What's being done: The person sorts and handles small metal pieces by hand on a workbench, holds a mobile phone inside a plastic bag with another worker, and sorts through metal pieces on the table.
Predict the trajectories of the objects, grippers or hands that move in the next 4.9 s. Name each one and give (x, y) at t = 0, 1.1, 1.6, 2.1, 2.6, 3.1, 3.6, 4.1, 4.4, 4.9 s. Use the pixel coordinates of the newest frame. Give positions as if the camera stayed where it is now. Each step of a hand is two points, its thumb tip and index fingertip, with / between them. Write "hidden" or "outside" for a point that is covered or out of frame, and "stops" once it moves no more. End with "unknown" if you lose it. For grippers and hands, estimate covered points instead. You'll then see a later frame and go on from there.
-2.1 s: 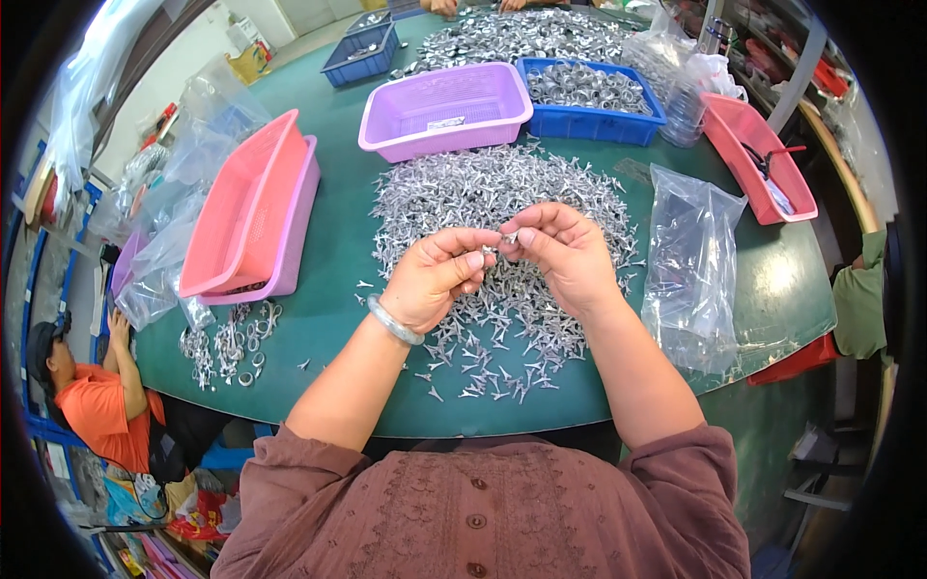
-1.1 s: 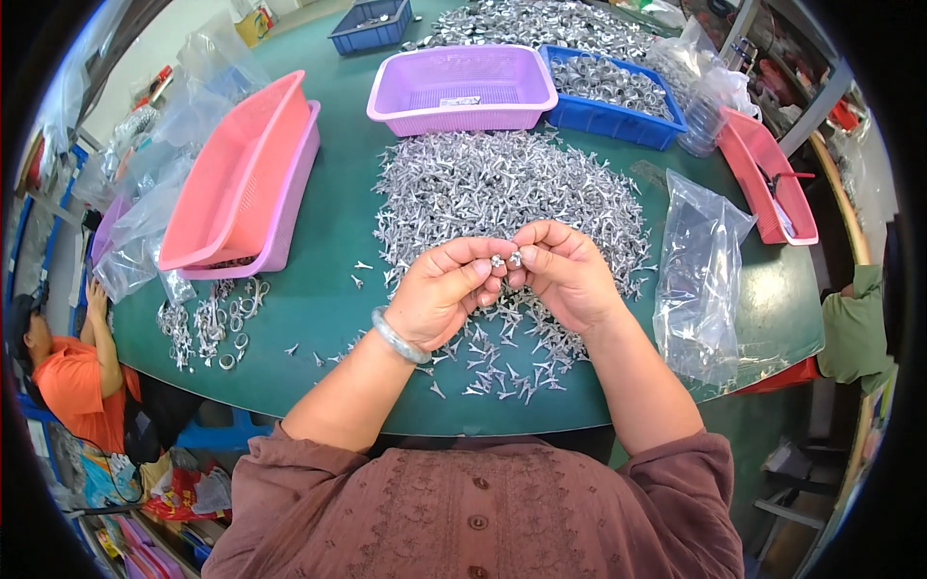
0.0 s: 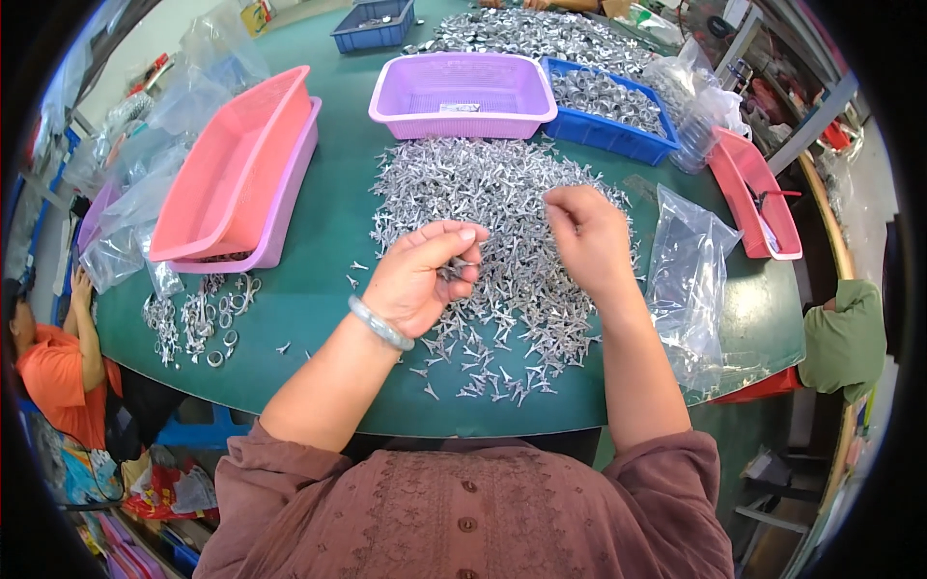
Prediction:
bunch of small silver metal pieces: (455, 266) (477, 209) (476, 244) (470, 256) (464, 254) (458, 253) (452, 249) stops
left hand: (463, 233)/(479, 238) (483, 223)/(476, 206) (464, 255)/(466, 241) (466, 267)/(464, 250) (462, 263)/(459, 249) (462, 265)/(458, 245) (454, 258)/(456, 245) stops
right hand: (558, 203)/(554, 197) (529, 213)/(528, 206) (484, 255)/(480, 236) (487, 258)/(489, 249) (481, 264)/(485, 253) (484, 268)/(479, 253) (471, 270)/(467, 252) (467, 268)/(459, 245) (465, 269)/(464, 248) (465, 273)/(466, 253)

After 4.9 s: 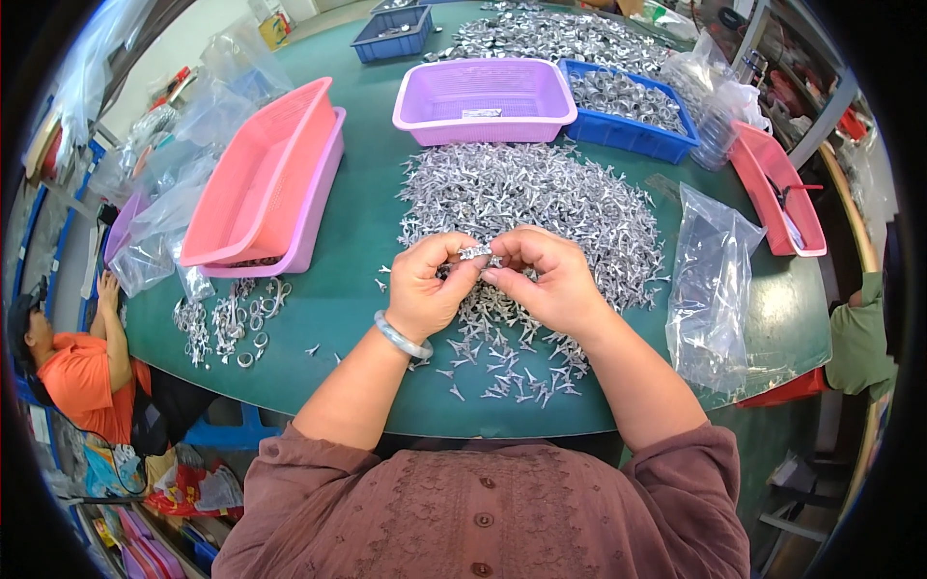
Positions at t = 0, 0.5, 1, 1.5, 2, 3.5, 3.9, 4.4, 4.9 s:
bunch of small silver metal pieces: (475, 252) (485, 249) (467, 271) (418, 296) (407, 299) (439, 300) (459, 311) (463, 322) (449, 327)
left hand: (478, 259)/(477, 247) (487, 261)/(487, 248) (464, 267)/(467, 265) (424, 294)/(425, 296) (419, 304)/(416, 304) (447, 311)/(439, 304) (458, 320)/(455, 311) (459, 329)/(460, 314) (455, 336)/(454, 326)
right hand: (491, 275)/(492, 256) (498, 273)/(499, 251) (480, 288)/(480, 271) (484, 253)/(486, 235) (497, 234)/(493, 226) (478, 296)/(468, 247) (479, 322)/(471, 272) (481, 332)/(473, 284) (470, 335)/(455, 305)

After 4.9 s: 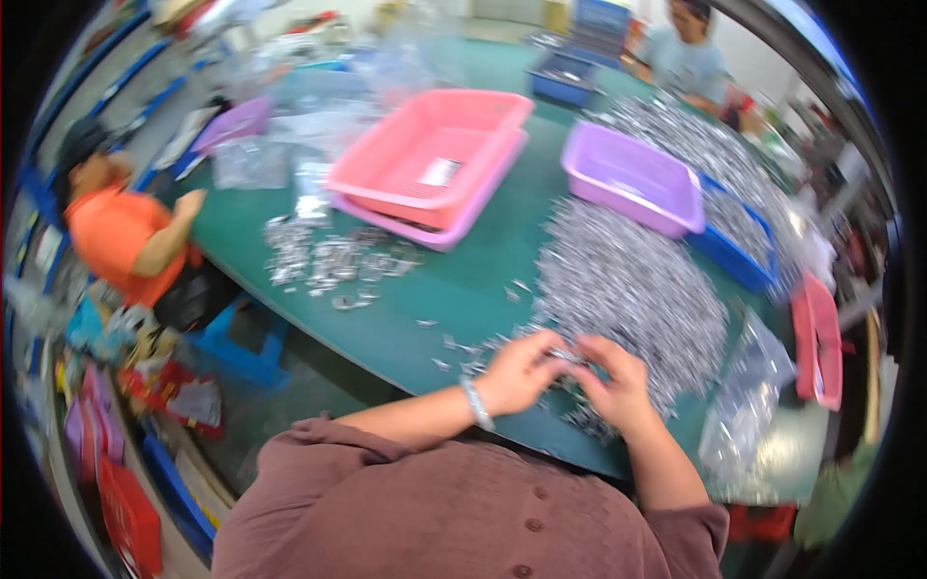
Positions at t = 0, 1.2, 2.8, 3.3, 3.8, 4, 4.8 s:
bunch of small silver metal pieces: (563, 355) (553, 338) (542, 329) (551, 342) (566, 339) (560, 338) (540, 343)
left hand: (565, 364)/(566, 355) (554, 342)/(552, 340) (545, 337)/(546, 328) (550, 345)/(553, 338) (562, 344)/(568, 335) (557, 342)/(561, 333) (541, 348)/(543, 335)
right hand: (575, 368)/(581, 339) (559, 341)/(560, 336) (561, 344)/(570, 314) (567, 354)/(576, 324) (580, 351)/(589, 324) (575, 350)/(585, 322) (554, 353)/(557, 338)

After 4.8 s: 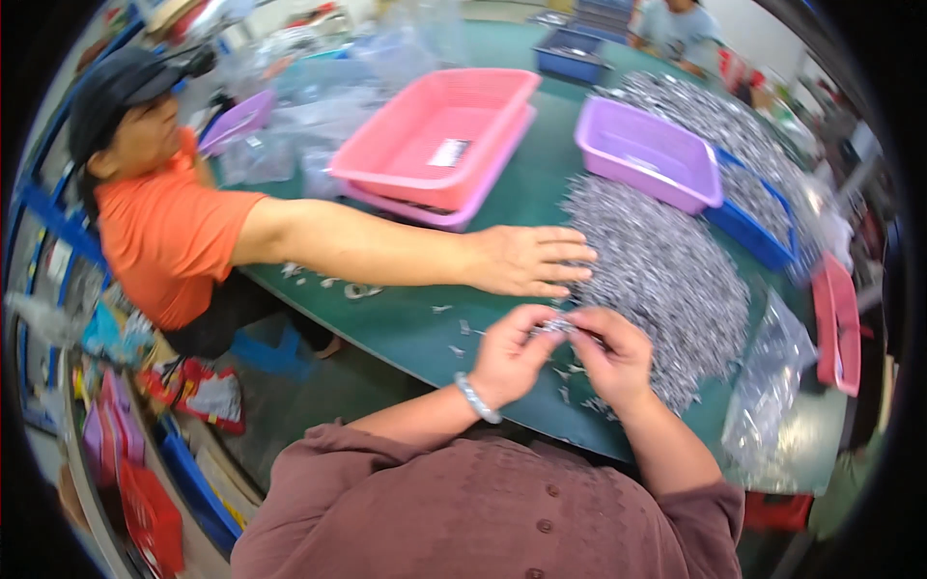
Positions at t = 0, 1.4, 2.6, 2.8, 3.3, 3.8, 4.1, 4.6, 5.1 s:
left hand: (559, 331)/(561, 318) (567, 335)/(572, 321) (562, 339)/(570, 319) (561, 340)/(570, 318) (563, 336)/(572, 314) (565, 331)/(572, 312) (566, 331)/(575, 313) (564, 333)/(573, 311) (559, 307)/(566, 311)
right hand: (573, 336)/(575, 320) (579, 336)/(580, 320) (581, 337)/(585, 315) (580, 337)/(585, 313) (579, 335)/(583, 312) (580, 330)/(582, 309) (579, 332)/(583, 310) (580, 332)/(583, 310) (591, 317)/(591, 302)

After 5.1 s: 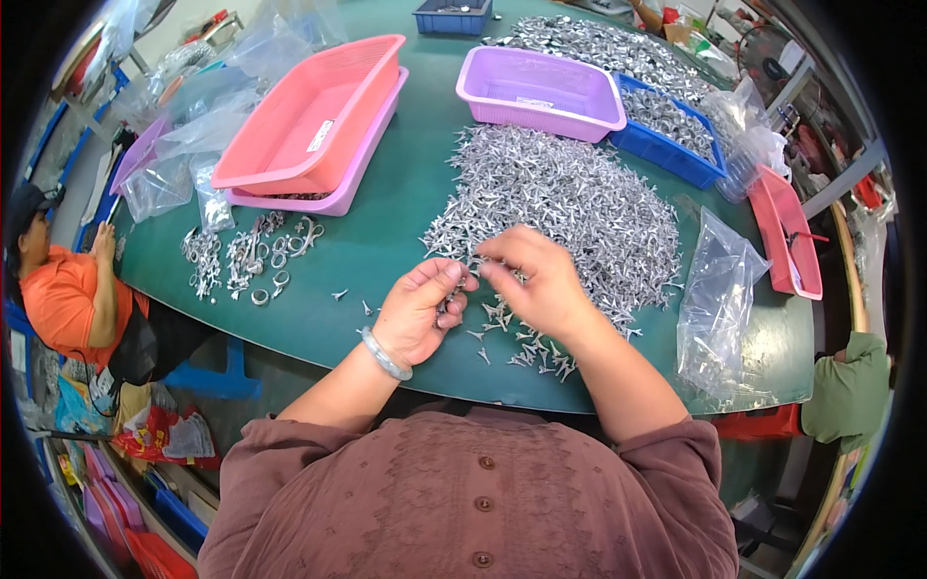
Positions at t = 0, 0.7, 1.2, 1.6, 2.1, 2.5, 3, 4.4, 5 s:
small silver tower-shaped piece: hidden hidden hidden (505, 222) (513, 221) (515, 220) (515, 225) (508, 234) (520, 235)
small cluster of silver metal pieces: hidden hidden hidden hidden (536, 219) (535, 218) (526, 229) (528, 238) (536, 235)
left hand: (453, 265)/(463, 267) (493, 272)/(499, 251) (500, 216)/(506, 204) (499, 228)/(506, 215) (509, 232)/(515, 217) (514, 230)/(516, 212) (515, 234)/(521, 218) (522, 246)/(513, 238) (536, 248)/(524, 238)
right hand: (489, 268)/(485, 252) (559, 245)/(561, 229) (559, 250)/(558, 231) (560, 238)/(555, 224) (544, 233)/(543, 211) (547, 227)/(542, 202) (533, 231)/(530, 227) (541, 228)/(535, 230) (546, 224)/(536, 230)

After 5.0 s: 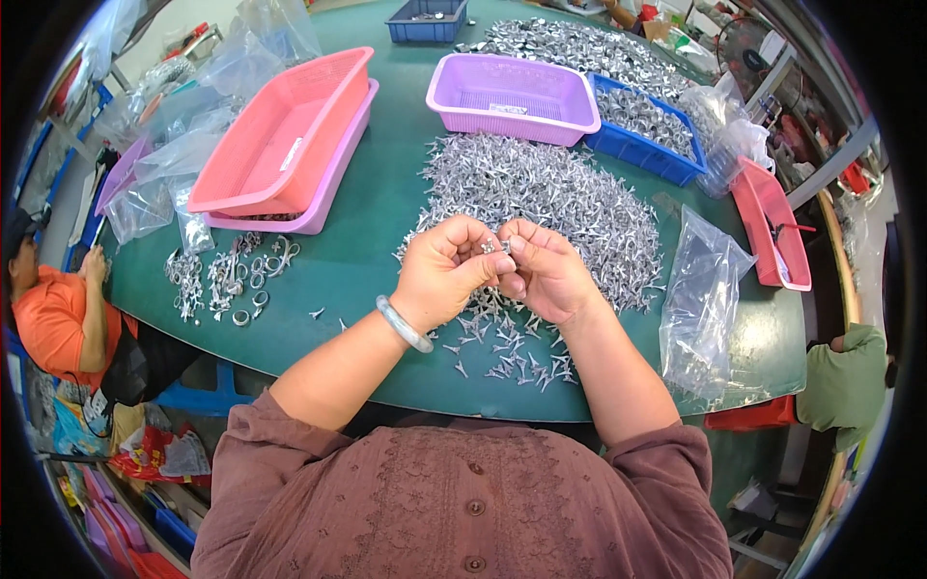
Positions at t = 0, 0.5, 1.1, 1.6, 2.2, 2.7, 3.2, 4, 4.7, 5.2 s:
small silver tower-shaped piece: (488, 248) (447, 255) (428, 262) (402, 261) (367, 260) (179, 251) hidden hidden hidden hidden
small cluster of silver metal pieces: (505, 246) (521, 238) (511, 236) (505, 231) (406, 257) (558, 243) (562, 246) (561, 248) (557, 250) (511, 254)
left hand: (505, 260)/(493, 250) (467, 268)/(455, 259) (448, 270)/(448, 258) (312, 284)/(324, 261) (367, 268)/(358, 257) (182, 248)/(176, 250) (152, 267)/(147, 270) (154, 268)/(151, 270) (146, 277)/(142, 278) (147, 270)/(145, 273)
right hand: (515, 234)/(506, 241) (530, 222)/(524, 239) (522, 225)/(515, 234) (510, 225)/(510, 233) (420, 248)/(418, 258) (567, 230)/(558, 240) (574, 229)/(572, 235) (571, 235)/(568, 236) (567, 244)/(563, 240) (523, 252)/(516, 245)

